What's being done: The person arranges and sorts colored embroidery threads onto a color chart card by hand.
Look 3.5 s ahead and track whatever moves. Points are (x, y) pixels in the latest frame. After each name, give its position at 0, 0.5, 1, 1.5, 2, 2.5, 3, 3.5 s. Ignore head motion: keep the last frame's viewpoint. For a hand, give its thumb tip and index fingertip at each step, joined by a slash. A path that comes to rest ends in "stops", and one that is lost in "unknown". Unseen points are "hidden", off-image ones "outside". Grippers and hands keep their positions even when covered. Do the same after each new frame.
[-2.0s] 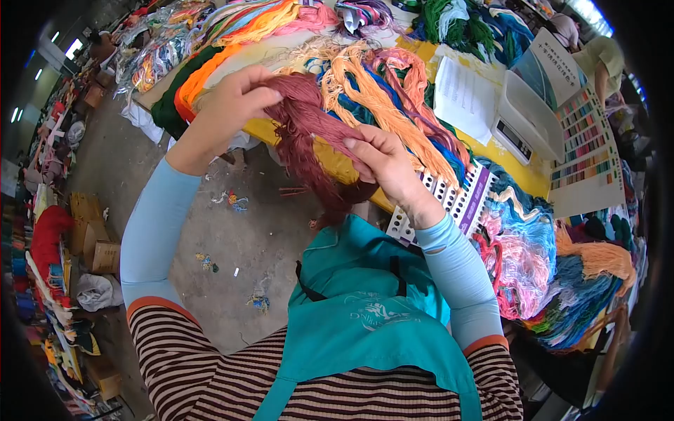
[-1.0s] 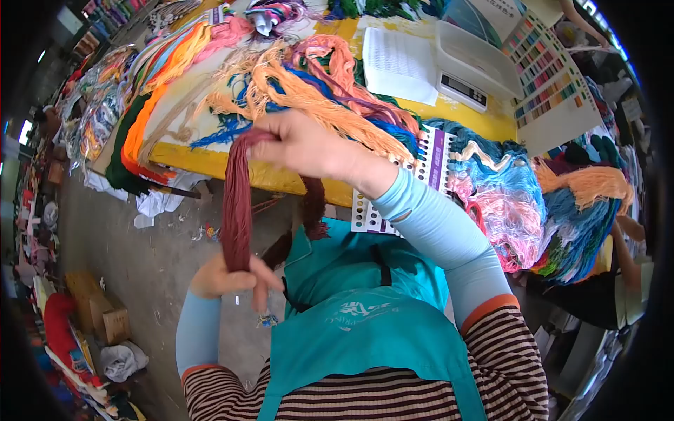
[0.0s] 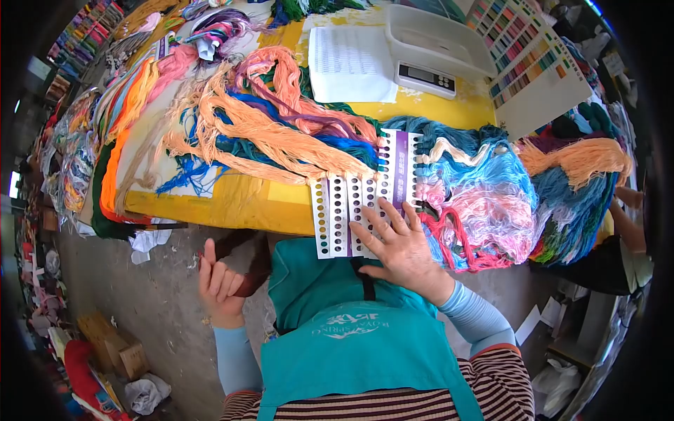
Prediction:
large maroon thread skein: (249, 276) (267, 231) (257, 221) (272, 244) (293, 250) (283, 247) (286, 248) (280, 247)
left hand: (202, 259)/(210, 240) (297, 217)/(304, 211) (284, 212)/(294, 207) (296, 237)/(319, 221) (285, 235)/(305, 217) (305, 248)/(308, 228) (303, 250)/(311, 225) (305, 247)/(304, 232)
right hand: (367, 271)/(357, 226) (363, 256)/(358, 217) (366, 255)/(360, 213) (346, 242)/(345, 226) (333, 235)/(330, 233) (340, 232)/(337, 231) (315, 249)/(317, 243) (333, 238)/(334, 236)

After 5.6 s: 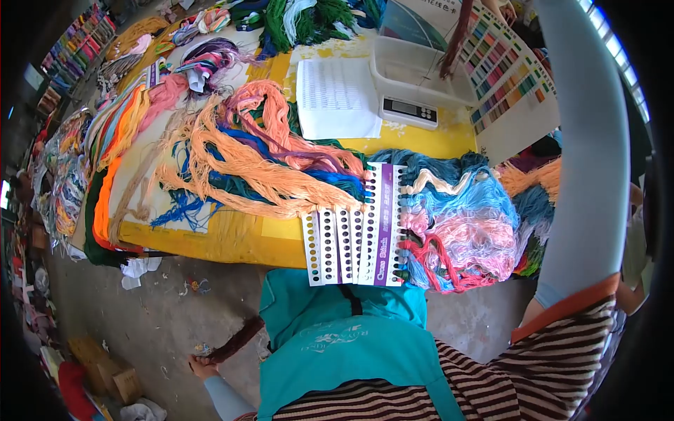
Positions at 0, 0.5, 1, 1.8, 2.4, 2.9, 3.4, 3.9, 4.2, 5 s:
large maroon thread skein: hidden (229, 321) (245, 293) (261, 297) (286, 262) (281, 269) (278, 267) (292, 279) (214, 297) (198, 326)
thin maroon thread bundle: hidden (425, 81) (437, 87) (434, 85) (358, 188) (347, 198) (343, 197) (348, 192) (418, 153) (341, 196)

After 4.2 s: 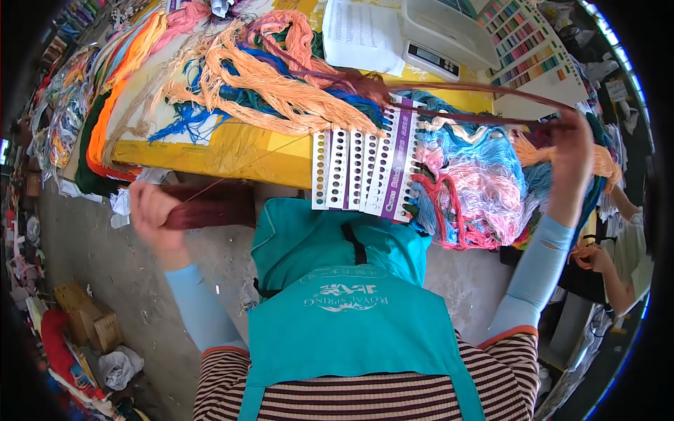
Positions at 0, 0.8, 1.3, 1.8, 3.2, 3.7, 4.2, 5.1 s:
large maroon thread skein: (205, 208) (182, 240) (270, 173) (264, 157) (247, 142) (266, 143) (286, 147) (220, 147)
thin maroon thread bundle: (442, 89) (375, 87) (422, 168) (431, 172) (433, 174) (433, 172) (321, 137) (282, 147)
left hand: (134, 188)/(137, 200) (166, 194)/(180, 165) (317, 157)/(315, 149) (298, 136)/(307, 140) (281, 132)/(286, 134) (305, 134)/(311, 144) (325, 145)/(326, 134) (254, 146)/(248, 134)
right hand: (581, 120)/(572, 110) (385, 95)/(374, 94) (323, 168)/(319, 163) (330, 133)/(327, 130) (325, 138)/(328, 132) (314, 135)/(330, 127) (318, 137)/(322, 122) (326, 141)/(322, 131)

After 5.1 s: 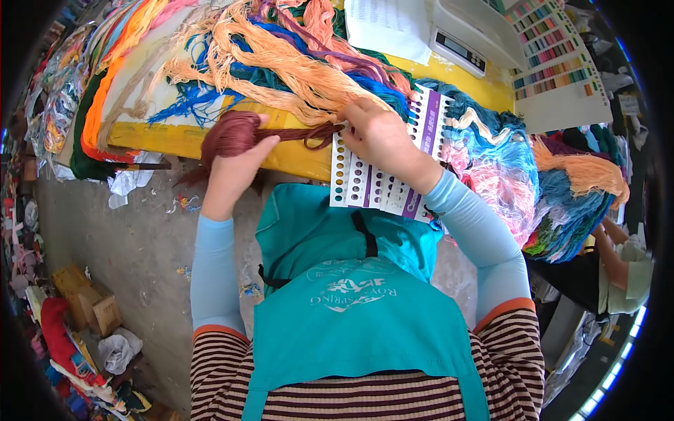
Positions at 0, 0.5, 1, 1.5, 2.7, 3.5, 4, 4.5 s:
large maroon thread skein: (231, 135) (261, 124) (195, 128) (151, 123) (247, 146) hidden hidden (211, 274)
thin maroon thread bundle: (300, 135) (316, 123) (279, 138) (240, 88) stops
white and purple thread organizer cards: (385, 168) (385, 169) (388, 167) (389, 164) (391, 156) stops
left hand: (270, 135)/(263, 120) (296, 127)/(287, 124) (228, 126)/(226, 126) (133, 32)/(135, 35) (277, 140)/(288, 117) unknown
right hand: (350, 132)/(346, 120) (349, 128)/(352, 123) (339, 135)/(343, 119) (336, 135)/(343, 119) (304, 136)/(305, 130) unknown

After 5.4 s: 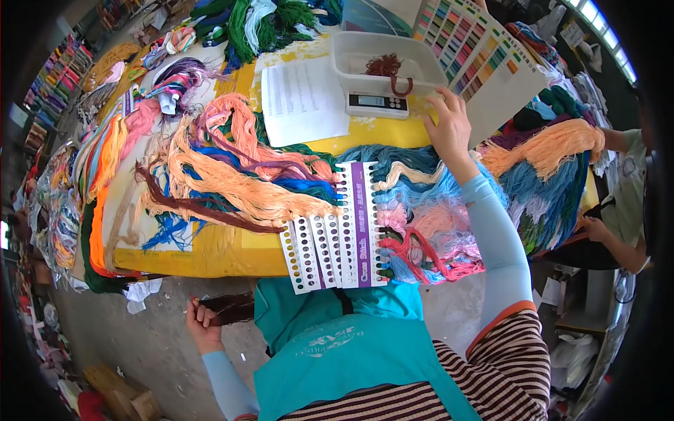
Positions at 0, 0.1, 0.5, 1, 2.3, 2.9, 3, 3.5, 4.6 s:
large maroon thread skein: (229, 308) (228, 309) (225, 304) (209, 321) (281, 271) (292, 256) (291, 255) (290, 251) (287, 248)
thin maroon thread bundle: (388, 69) (388, 69) (385, 69) (373, 113) (334, 186) (346, 170) (346, 169) (345, 160) (341, 157)
left hand: (186, 302)/(193, 304) (187, 300)/(193, 301) (183, 302)/(190, 303) (155, 331)/(154, 316) (323, 259)/(333, 252) (332, 245)/(339, 238) (332, 245)/(339, 238) (327, 241)/(334, 238) (323, 244)/(331, 243)
right hand: (429, 114)/(429, 99) (426, 110)/(425, 94) (407, 98)/(405, 89) (421, 100)/(414, 95) (334, 264)/(328, 270) (339, 250)/(337, 255) stops

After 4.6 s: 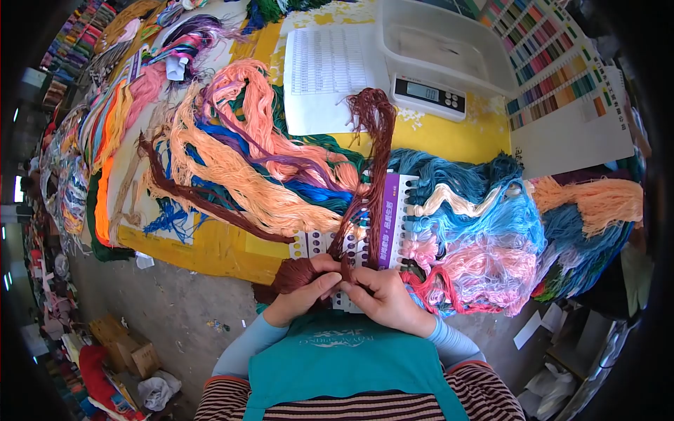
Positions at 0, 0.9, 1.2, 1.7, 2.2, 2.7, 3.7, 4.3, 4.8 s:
large maroon thread skein: (293, 275) (292, 277) (266, 284) (191, 331) (206, 344) (261, 310) (266, 253) (262, 246) (244, 253)
thin maroon thread bundle: (375, 177) (376, 180) (376, 202) (568, 222) (481, 342) (448, 310) (451, 274) (453, 267) (449, 267)
left hand: (335, 276)/(344, 274) (334, 272)/(345, 275) (282, 269)/(312, 277) (102, 328)/(104, 334) (194, 326)/(200, 323) (309, 303)/(306, 295) (301, 246)/(312, 247) (292, 239)/(294, 240) (280, 244)/(286, 240)
right hand: (346, 288)/(349, 287) (346, 287)/(349, 287) (371, 297)/(375, 294) unknown

